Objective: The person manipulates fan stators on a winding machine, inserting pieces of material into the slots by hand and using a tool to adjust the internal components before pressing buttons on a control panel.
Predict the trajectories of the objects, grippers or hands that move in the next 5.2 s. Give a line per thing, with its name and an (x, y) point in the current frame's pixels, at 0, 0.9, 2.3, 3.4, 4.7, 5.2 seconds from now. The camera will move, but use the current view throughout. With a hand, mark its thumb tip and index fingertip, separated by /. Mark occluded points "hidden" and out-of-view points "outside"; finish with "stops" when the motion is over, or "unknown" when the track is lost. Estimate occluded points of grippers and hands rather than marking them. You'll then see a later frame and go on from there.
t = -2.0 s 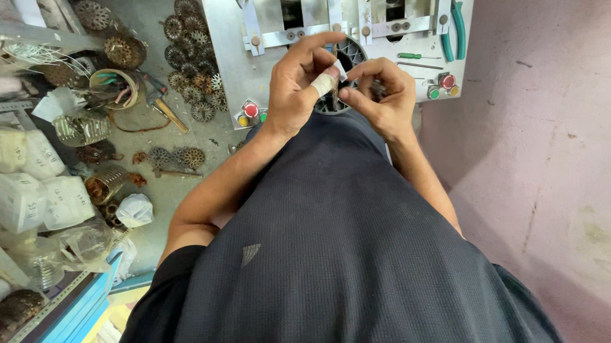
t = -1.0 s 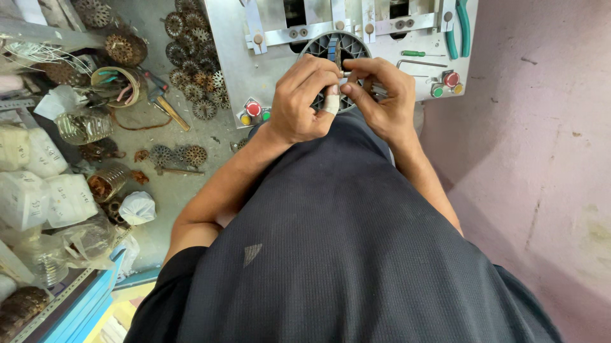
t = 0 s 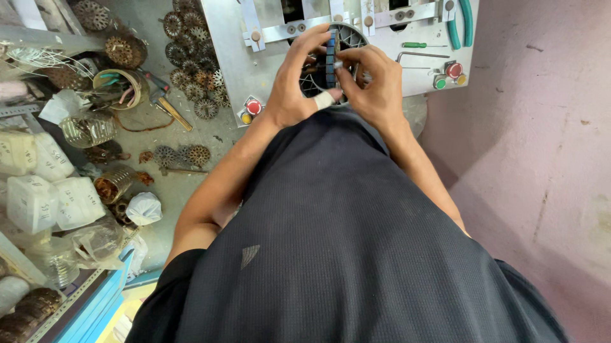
left hand: (334, 94)/(325, 40) (357, 92)/(358, 79) (330, 79)/(329, 76) (343, 108)/(327, 39) (356, 91)/(358, 81) (348, 68)/(346, 60)
right hand: (342, 71)/(344, 51) (398, 43)/(354, 29) (342, 77)/(344, 62) (340, 73)/(343, 55) (391, 53)/(355, 25) (371, 57)/(360, 50)

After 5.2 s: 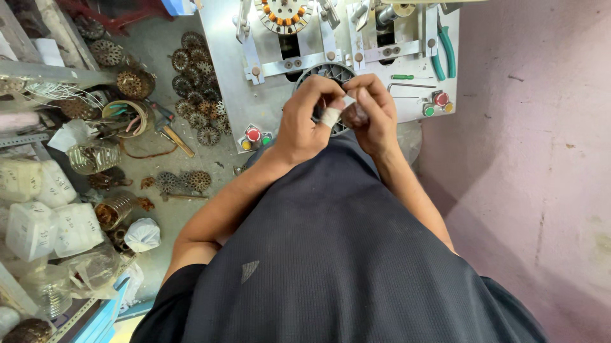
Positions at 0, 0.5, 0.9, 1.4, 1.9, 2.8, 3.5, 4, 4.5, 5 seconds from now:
copper-wound stator: (284, 10) (284, 10) (284, 10) (284, 10) (284, 10) (284, 10) (284, 10) (294, 36) stops
small white insulation piece: (348, 100) (343, 94) (340, 101) (340, 88) (336, 93) (330, 102) hidden hidden hidden hidden
left hand: (339, 100)/(336, 93) (334, 98)/(333, 92) (332, 108)/(331, 104) (339, 118)/(328, 67) (337, 132)/(330, 78) (313, 105)/(311, 99) (343, 108)/(339, 102) (302, 54)/(288, 37) (297, 48)/(286, 32) (298, 38)/(284, 30)
right hand: (360, 90)/(351, 84) (349, 94)/(355, 89) (345, 106)/(349, 102) (343, 95)/(347, 82) (333, 100)/(332, 94) (335, 102)/(335, 98) (364, 81)/(337, 77) (363, 77)/(362, 86) stops

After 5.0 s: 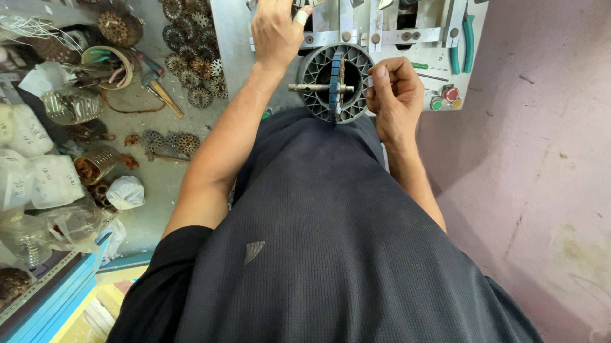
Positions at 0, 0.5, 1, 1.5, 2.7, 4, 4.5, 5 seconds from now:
small white insulation piece: hidden (354, 80) (352, 82) (351, 95) hidden hidden hidden hidden
left hand: (312, 6)/outside (345, 80)/(350, 56) (342, 80)/(346, 77) (345, 100)/(346, 95) (339, 116)/(343, 57) (349, 111)/(349, 105) (343, 94)/(340, 89) (340, 81)/(347, 70)
right hand: (380, 66)/(376, 75) (356, 80)/(361, 62) (362, 83)/(367, 80) (356, 96)/(362, 92) (346, 86)/(345, 79) (391, 91)/(365, 48) (361, 91)/(365, 85) (354, 89)/(361, 84)

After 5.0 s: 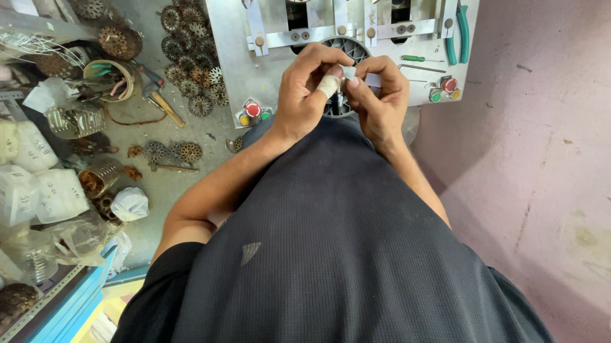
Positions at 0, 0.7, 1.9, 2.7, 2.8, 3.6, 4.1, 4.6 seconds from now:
blue-edged stator with steel shaft: (337, 88) (337, 88) (332, 80) (333, 76) (333, 75) (337, 79) stops
small white insulation piece: (348, 72) (349, 76) hidden (338, 80) (338, 79) hidden hidden hidden
left hand: (338, 72)/(344, 60) (342, 81)/(342, 77) (338, 111)/(338, 55) (322, 83)/(322, 76) (322, 83)/(322, 76) (357, 100)/(353, 93) (341, 79)/(348, 76) (345, 80)/(343, 79)
right hand: (353, 80)/(359, 75) (355, 81)/(362, 76) (344, 78)/(343, 70) (342, 82)/(344, 76) (342, 81)/(344, 76) (398, 69)/(367, 30) (366, 80)/(357, 81) (356, 84)/(362, 81)

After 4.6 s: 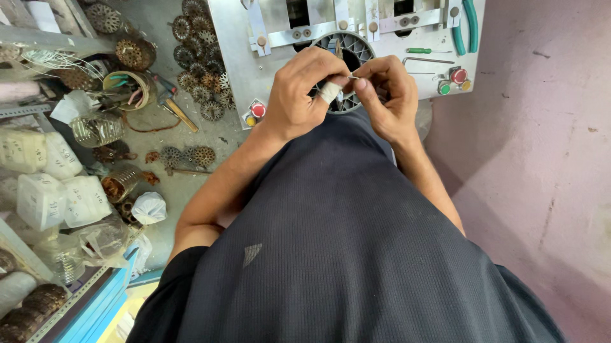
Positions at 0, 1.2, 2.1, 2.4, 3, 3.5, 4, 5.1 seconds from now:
small white insulation piece: (352, 78) hidden (340, 75) hidden hidden hidden hidden hidden
left hand: (345, 75)/(342, 74) (339, 109)/(338, 48) (322, 77)/(322, 72) (345, 87)/(347, 78) (337, 76)/(341, 70) (347, 81)/(345, 73) (335, 86)/(336, 86) (348, 111)/(336, 49)
right hand: (358, 80)/(363, 75) (345, 72)/(345, 66) (343, 75)/(344, 69) (404, 47)/(363, 27) (352, 95)/(353, 90) (357, 85)/(364, 77) (347, 86)/(356, 84) (345, 74)/(344, 67)

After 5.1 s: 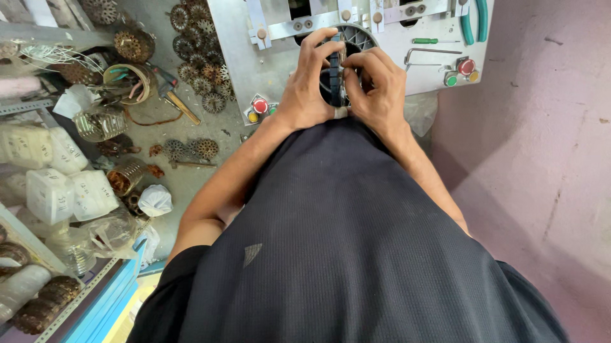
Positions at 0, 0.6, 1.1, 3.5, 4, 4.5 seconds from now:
small white insulation piece: hidden hidden hidden (375, 74) (368, 71) (350, 69)
left hand: (351, 107)/(338, 44) (321, 73)/(322, 59) (329, 72)/(330, 62) unknown
right hand: (348, 70)/(347, 63) (353, 72)/(356, 59) (368, 52)/(351, 48) (378, 71)/(369, 71) (370, 70)/(362, 66) (357, 75)/(352, 53)

